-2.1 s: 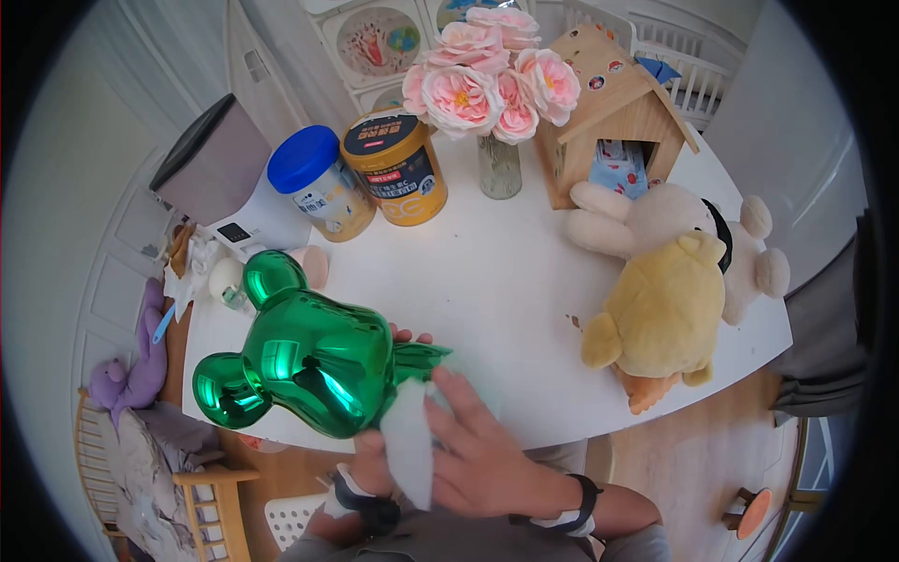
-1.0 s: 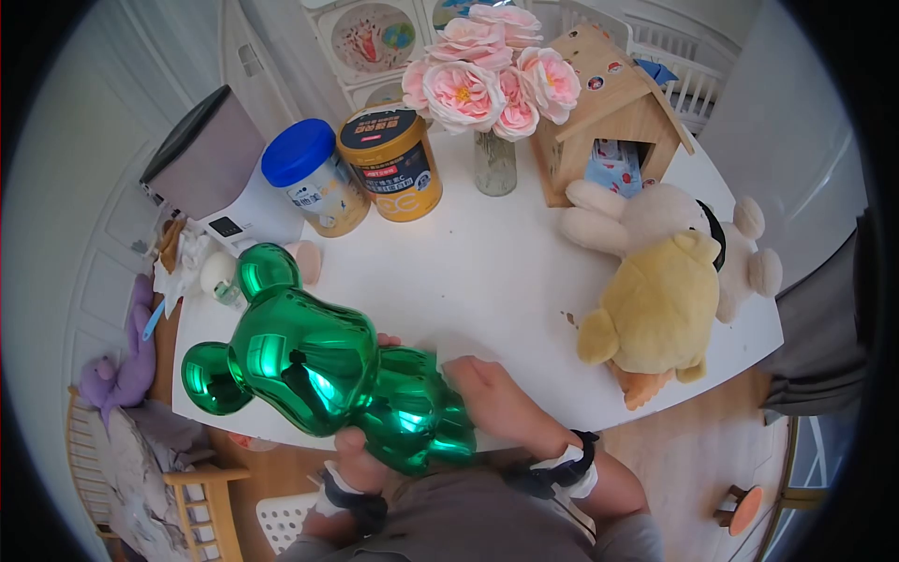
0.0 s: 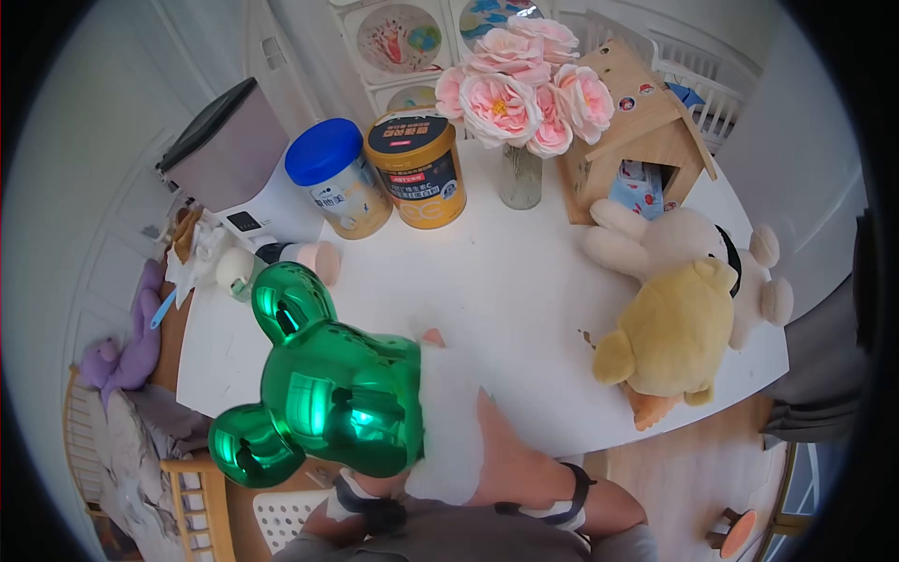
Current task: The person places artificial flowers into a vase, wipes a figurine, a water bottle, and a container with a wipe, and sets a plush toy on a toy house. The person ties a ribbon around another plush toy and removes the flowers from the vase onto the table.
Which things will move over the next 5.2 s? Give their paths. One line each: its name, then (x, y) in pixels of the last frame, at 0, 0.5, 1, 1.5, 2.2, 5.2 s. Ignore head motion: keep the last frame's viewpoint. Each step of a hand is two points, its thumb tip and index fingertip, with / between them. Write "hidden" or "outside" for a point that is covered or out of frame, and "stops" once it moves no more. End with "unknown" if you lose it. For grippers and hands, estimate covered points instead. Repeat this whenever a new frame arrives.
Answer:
white wipe: (449, 421) (417, 390) (497, 321) (500, 445) (422, 380) (441, 404)
right hand: (400, 459)/(400, 368) (408, 452)/(393, 366) (482, 370)/(459, 360) (452, 467)/(437, 432) (424, 469)/(391, 436) (395, 426)/(391, 320)

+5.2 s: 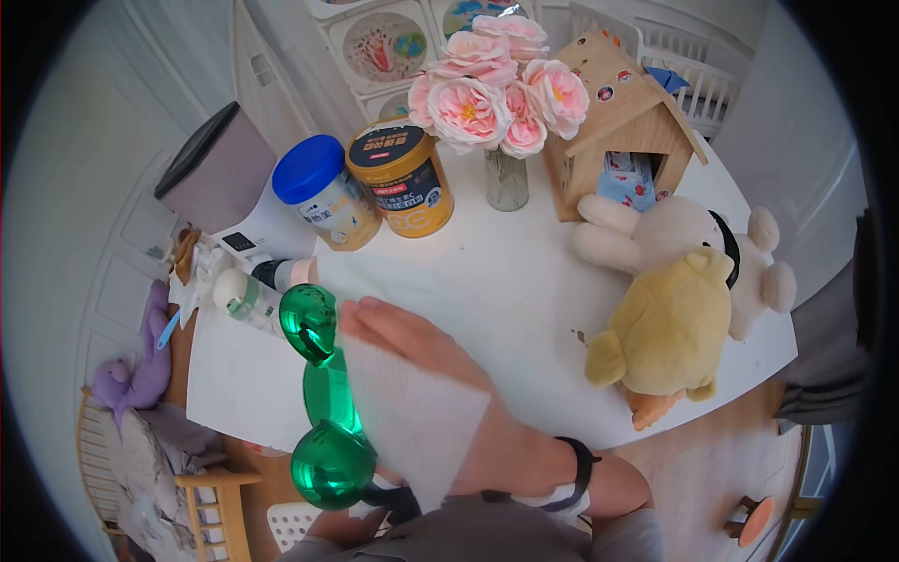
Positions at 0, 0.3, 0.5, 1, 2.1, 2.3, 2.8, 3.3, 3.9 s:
shiny green bear figurine: hidden (382, 399) (361, 396) (348, 402) (335, 406) (333, 406) (342, 411) stops
white wipe: (412, 414) (444, 342) (454, 384) (441, 433) (390, 370) (380, 370) (443, 416) (434, 391) (413, 418)
right hand: (371, 435)/(358, 336) (390, 402)/(376, 334) (411, 426)/(404, 337) (413, 496)/(403, 431) (395, 373)/(395, 364) (372, 387)/(367, 360) (411, 469)/(413, 399) (431, 451)/(407, 427) (433, 428)/(421, 387)

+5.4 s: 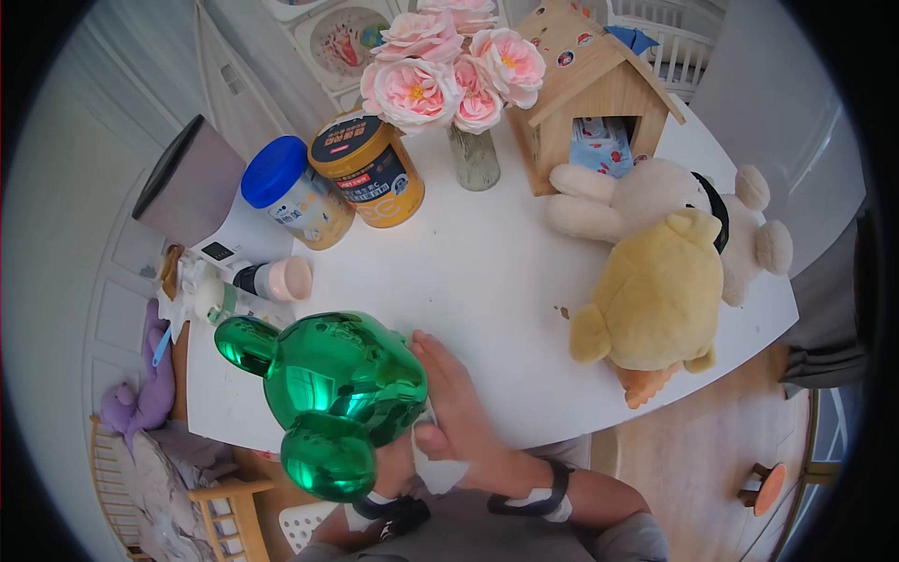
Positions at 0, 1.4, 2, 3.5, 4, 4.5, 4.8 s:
shiny green bear figurine: (351, 391) (351, 397) (334, 377) (303, 415) (312, 417) (292, 392) (288, 396)
white wipe: (433, 450) (414, 436) (408, 417) (423, 396) (477, 404) (484, 411) (489, 417)
left hand: (414, 421)/(419, 387) (394, 432)/(394, 397) (341, 399)/(378, 370) (349, 455)/(325, 351) (346, 461)/(326, 355) (299, 422)/(295, 340) (296, 422)/(288, 345)
right hand: (413, 421)/(421, 345) (392, 432)/(386, 362) (414, 478)/(381, 433) (434, 407)/(428, 356) (446, 383)/(431, 379) (428, 422)/(418, 393) (443, 459)/(443, 449)

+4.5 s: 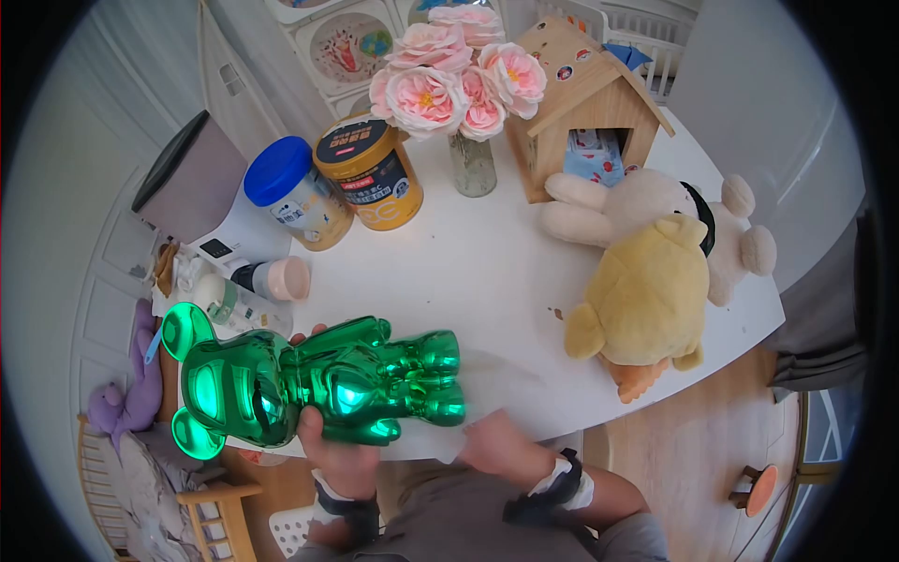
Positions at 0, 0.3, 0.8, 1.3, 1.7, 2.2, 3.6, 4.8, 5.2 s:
shiny green bear figurine: (299, 384) (293, 388) (309, 410) (342, 370) (330, 353) (354, 411) (327, 261) (343, 239) (347, 209)
white wipe: (485, 405) (487, 414) (503, 370) (365, 449) (320, 420) (323, 332) (488, 456) (388, 320) (381, 295)
left hand: (309, 412)/(301, 334) (304, 414)/(294, 339) (351, 448)/(322, 345) (425, 424)/(392, 356) (397, 421)/(362, 357) (399, 411)/(367, 351) (355, 315)/(337, 266) (362, 292)/(350, 256) (359, 259)/(339, 228)
right hand: (431, 416)/(421, 388) (442, 456)/(442, 446) (478, 387)/(469, 332) (370, 487)/(346, 430) (316, 491)/(247, 414) (333, 372)/(324, 279) (518, 427)/(499, 424) (401, 324)/(416, 298) (394, 303)/(414, 276)

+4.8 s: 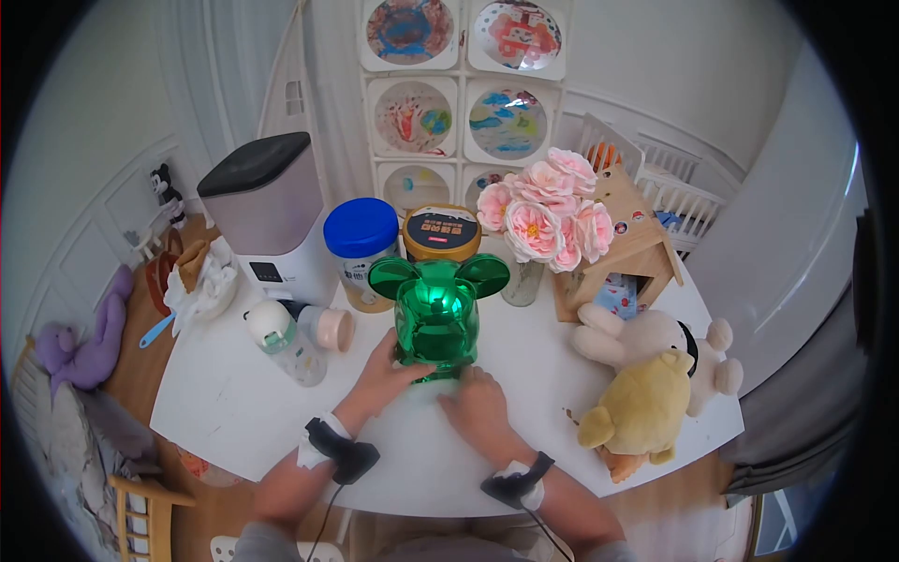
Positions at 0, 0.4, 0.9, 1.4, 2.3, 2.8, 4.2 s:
shiny green bear figurine: (435, 320) (438, 294) stops
white wipe: (433, 393) (428, 370) (429, 365) (456, 394) (546, 427) (511, 427) (449, 431)
clear water bottle with white and green lid: (287, 344) (287, 344) (287, 344) (287, 344) (420, 442) (444, 442) hidden
left hand: (432, 367)/(420, 332) (431, 337)/(410, 303) (431, 332)/(410, 290) (371, 382)/(316, 332) (460, 464)/(423, 413) (475, 462)/(444, 412) (480, 469)/(476, 435)
right hand: (443, 399)/(462, 380) (439, 380)/(460, 361) (440, 374)/(461, 357) (459, 414)/(475, 407) (575, 437)/(551, 408) (533, 485)/(505, 440) (435, 439)/(427, 415)

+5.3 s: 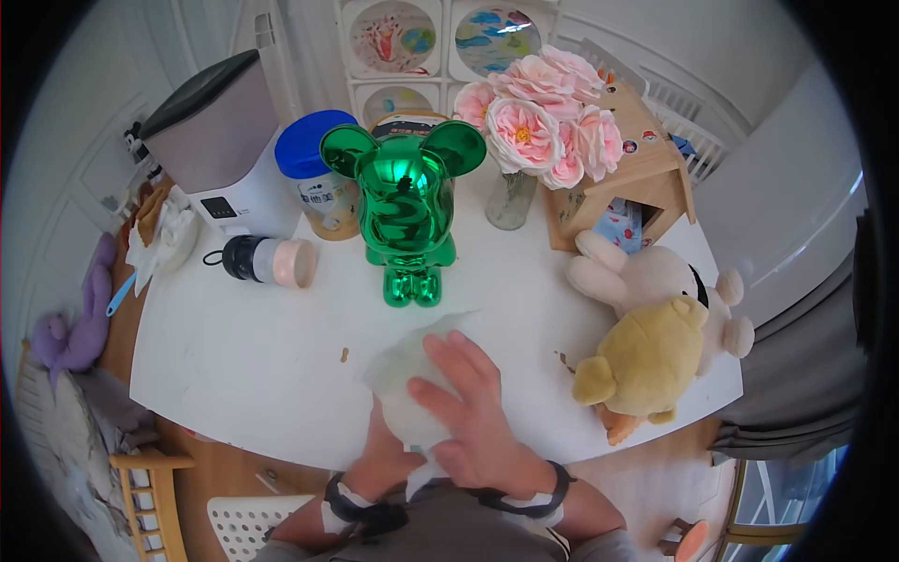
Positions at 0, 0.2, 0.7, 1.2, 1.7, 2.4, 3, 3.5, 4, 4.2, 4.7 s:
white wipe: (414, 382) (427, 349) (430, 445) (456, 438) (422, 412) (430, 413) (427, 426) (430, 445) (410, 444) (394, 485) (459, 418)
clear water bottle with white and green lid: (410, 400) (410, 401) (411, 402) (411, 403) (383, 374) (379, 383) (365, 396) (372, 405) (368, 427) (385, 427) (435, 428)
left hand: (451, 432)/(417, 373) (448, 436)/(422, 377) (456, 436)/(449, 379) (446, 431)/(434, 373) (375, 412)/(385, 356) (371, 437)/(368, 373) (320, 426)/(349, 373) (370, 425)/(432, 415) (376, 416)/(420, 399) (385, 409)/(419, 393) (449, 428)/(388, 361)
right hand: (419, 442)/(414, 372) (403, 445)/(391, 406) (390, 386)/(400, 385) (456, 355)/(406, 365) (416, 421)/(434, 360) (413, 408)/(416, 318) (408, 475)/(437, 384) (431, 459)/(402, 387) (423, 480)/(425, 407) (430, 484)/(404, 457) (494, 345)/(453, 371)

